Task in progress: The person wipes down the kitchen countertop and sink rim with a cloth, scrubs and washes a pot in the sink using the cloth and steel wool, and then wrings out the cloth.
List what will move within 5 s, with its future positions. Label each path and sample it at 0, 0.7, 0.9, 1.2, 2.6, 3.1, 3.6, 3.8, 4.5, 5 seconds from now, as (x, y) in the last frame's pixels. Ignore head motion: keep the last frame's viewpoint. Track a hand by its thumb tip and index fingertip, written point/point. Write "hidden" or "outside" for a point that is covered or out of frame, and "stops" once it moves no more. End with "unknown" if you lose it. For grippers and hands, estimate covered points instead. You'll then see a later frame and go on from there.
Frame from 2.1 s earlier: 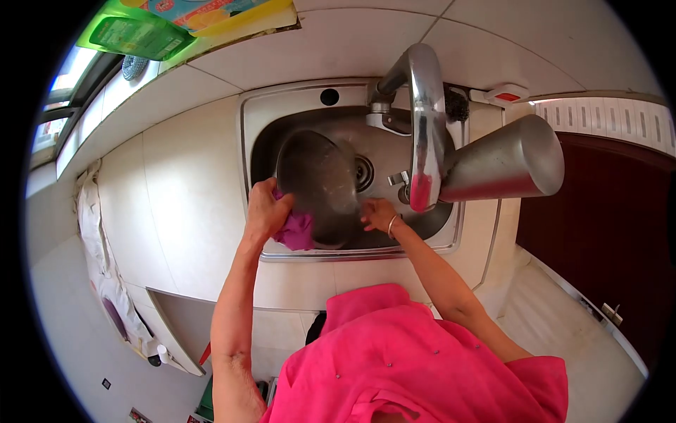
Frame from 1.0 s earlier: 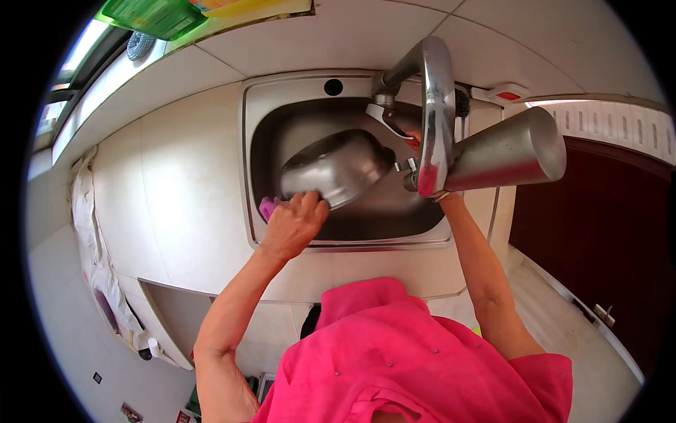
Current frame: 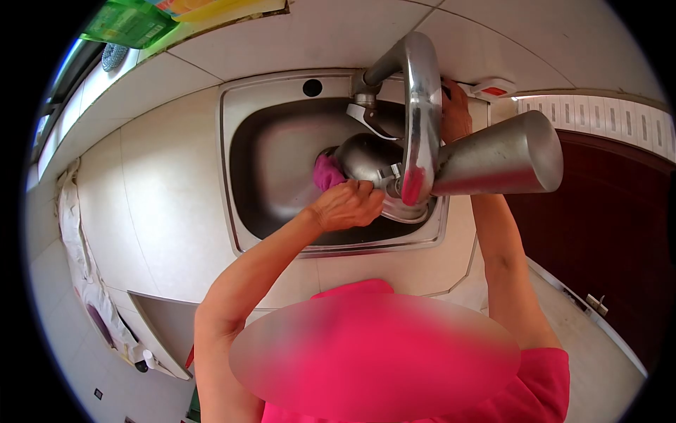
stainless steel basin: (378, 176) (376, 182) (376, 183) (376, 184) (372, 185) (365, 178) (360, 183) (356, 182) (350, 183) (348, 191)
purple cloth: (327, 172) (332, 184) (327, 188) (325, 189) (312, 195) (313, 206) (315, 215) (311, 209) (269, 187) (307, 233)
left hand: (368, 206)/(361, 206) (361, 218)/(355, 218) (359, 222)/(352, 223) (354, 223)/(348, 224) (346, 219)/(346, 217) (325, 205)/(322, 200) (308, 203)/(304, 202) (308, 191)/(302, 191) (306, 183)/(313, 158) (300, 201)/(298, 197)
right hand: (437, 103)/(438, 82) (377, 185)/(372, 161) (391, 153)/(387, 132) (377, 202)/(367, 187) (410, 183)/(415, 165) (408, 168)/(408, 145) (406, 189)/(407, 175) (406, 183)/(406, 169) (378, 175)/(373, 162) (396, 173)/(395, 173)

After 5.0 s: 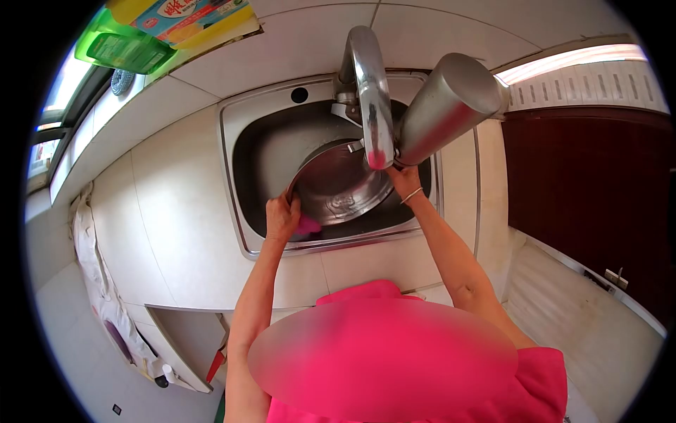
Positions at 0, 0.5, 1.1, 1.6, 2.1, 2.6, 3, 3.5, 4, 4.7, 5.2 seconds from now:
stainless steel basin: (341, 183) (326, 192) (332, 174) (320, 178) (299, 177) (277, 180) (250, 174) (251, 180) (260, 183) (260, 186) (258, 192)
purple cloth: (306, 225) (296, 239) (322, 227) (299, 234) (281, 227) (260, 240) (234, 244) (239, 249) (245, 249) (246, 245) (247, 244)
dark steel wool scrubber: hidden (396, 178) (372, 203) (401, 168) (400, 173) (377, 188) (362, 191) (344, 195) (365, 132) (355, 184) (347, 227)
left hand: (296, 195)/(295, 193) (284, 211)/(287, 203) (314, 216)/(324, 214) (286, 216)/(286, 219) (264, 207)/(268, 207) (245, 217)/(247, 213) (219, 221)/(219, 216) (224, 225)/(225, 221) (231, 227)/(232, 224) (232, 222)/(232, 220) (232, 220)/(233, 219)
right hand: (385, 162)/(384, 162) (403, 168)/(403, 162) (372, 198)/(375, 185) (406, 157)/(407, 148) (403, 164)/(400, 153) (382, 198)/(382, 197) (303, 159)/(298, 151) (343, 200)/(341, 195) (371, 146)/(365, 135) (377, 217)/(374, 212) (343, 232)/(343, 221)

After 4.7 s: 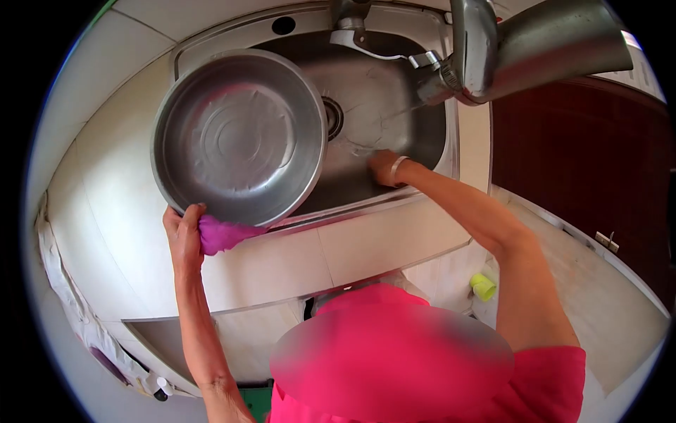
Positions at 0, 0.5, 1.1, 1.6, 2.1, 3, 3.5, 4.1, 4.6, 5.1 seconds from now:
stainless steel basin: (240, 140) (240, 142) (276, 125) (319, 123) (349, 122) (346, 115) stops
purple cloth: (223, 234) (224, 232) (251, 206) (288, 189) (311, 175) (371, 145) (367, 131) (358, 135) (362, 114) (383, 104)
dark steel wool scrubber: (356, 137) (350, 194) (389, 144) (420, 88) (456, 26) hidden hidden hidden (448, 11) (448, 11)
left hand: (199, 204)/(198, 201) (199, 202)/(200, 199) (229, 176)/(233, 169) (275, 162)/(277, 155) (306, 145)/(299, 149) (361, 140)/(365, 124) (341, 108)/(345, 105) (345, 94)/(347, 92) (371, 108)/(363, 94) (373, 80)/(365, 70)
right hand: (382, 178)/(376, 172) (349, 199)/(344, 186) (395, 149)/(386, 137) (435, 96)/(426, 77) (449, 46)/(445, 26) (393, 121)/(380, 123) (393, 117)/(389, 110) (447, 58)/(450, 49) (425, 49)/(425, 37) (399, 136)/(387, 111)

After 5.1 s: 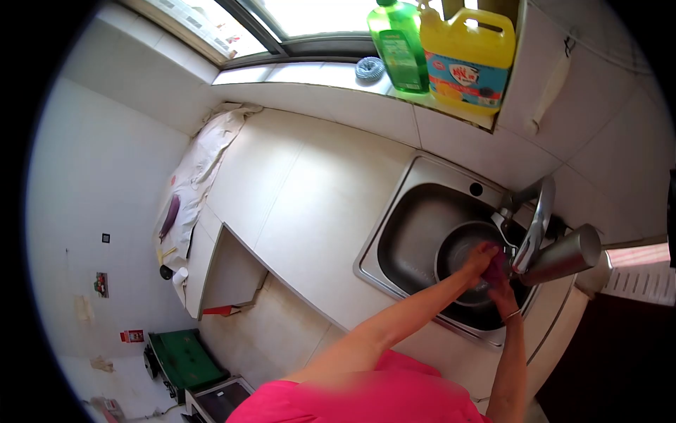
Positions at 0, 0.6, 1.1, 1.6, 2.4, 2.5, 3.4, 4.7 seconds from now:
left hand: (496, 250)/(497, 242) (475, 246)/(474, 247) (488, 262)/(495, 266) (486, 270)/(492, 270) (493, 265)/(497, 266) (490, 260)/(494, 261) (491, 254)/(495, 266) (481, 261)/(485, 266)
right hand: (489, 290)/(494, 273) (493, 265)/(491, 262) (494, 259)/(496, 263) (497, 256)/(495, 256) (496, 257)/(492, 261) (494, 258)/(488, 263) (493, 263)/(492, 256) (479, 270)/(484, 260)

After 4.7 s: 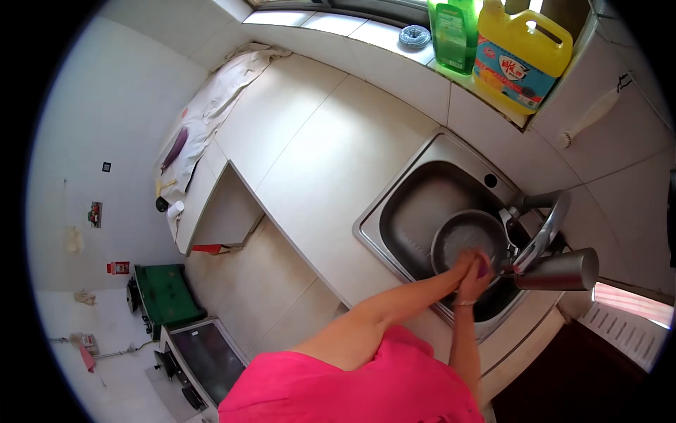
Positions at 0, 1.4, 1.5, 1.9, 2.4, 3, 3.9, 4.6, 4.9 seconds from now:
purple cloth: (481, 266) (480, 272) (476, 270) (480, 269) (478, 272) (477, 270) (448, 255) (456, 247) (466, 248)
left hand: (478, 252)/(480, 257) (485, 258)/(486, 266) (488, 245)/(485, 260) (480, 255)/(481, 276) (476, 261)/(466, 267) (475, 262)/(484, 253) (456, 238)/(461, 241) (459, 230)/(463, 237) (468, 249)/(472, 249)
right hand: (476, 260)/(483, 251) (498, 261)/(497, 255) (484, 264)/(483, 258) (494, 258)/(492, 259) (493, 268)/(496, 262) (524, 249)/(525, 238) (441, 252)/(451, 250) (448, 249)/(458, 247) (463, 239)/(464, 246)

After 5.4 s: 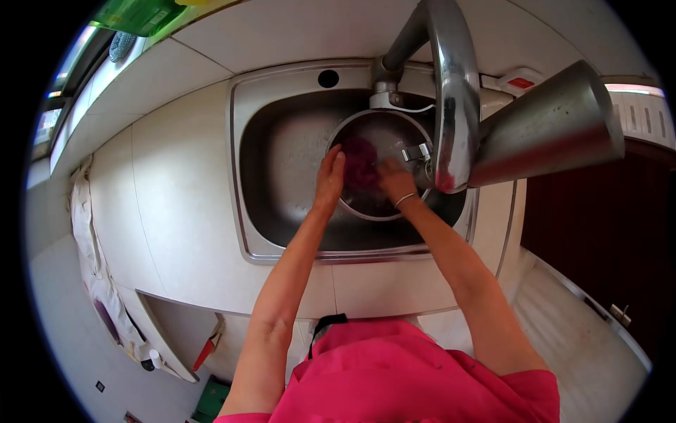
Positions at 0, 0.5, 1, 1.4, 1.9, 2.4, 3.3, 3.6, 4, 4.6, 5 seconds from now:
stainless steel basin: (379, 164) (379, 164) (379, 164) (379, 164) (379, 164) (379, 164) (379, 164) (379, 164) (376, 172) (310, 194) (309, 182)
purple cloth: (360, 165) (380, 172) (366, 205) (369, 197) (372, 189) hidden hidden (334, 182) (317, 169) (281, 128) (256, 153)
left hand: (342, 154)/(341, 147) (357, 156)/(377, 169) (386, 201)/(388, 193) (387, 190)/(387, 177) (368, 196)/(371, 169) (388, 229)/(379, 224) (360, 213)/(361, 206) (333, 189)/(329, 180) (324, 179)/(321, 179) (287, 146)/(275, 153) (261, 164)/(253, 170)
right hand: (382, 178)/(382, 173) (399, 154)/(400, 157) (387, 194)/(369, 181) (384, 188)/(384, 174) (381, 206)/(375, 181) (376, 208)/(376, 202) (357, 224)/(362, 219) (406, 200)/(410, 200) (420, 191)/(424, 192) (329, 218)/(329, 226) (343, 205)/(345, 212)

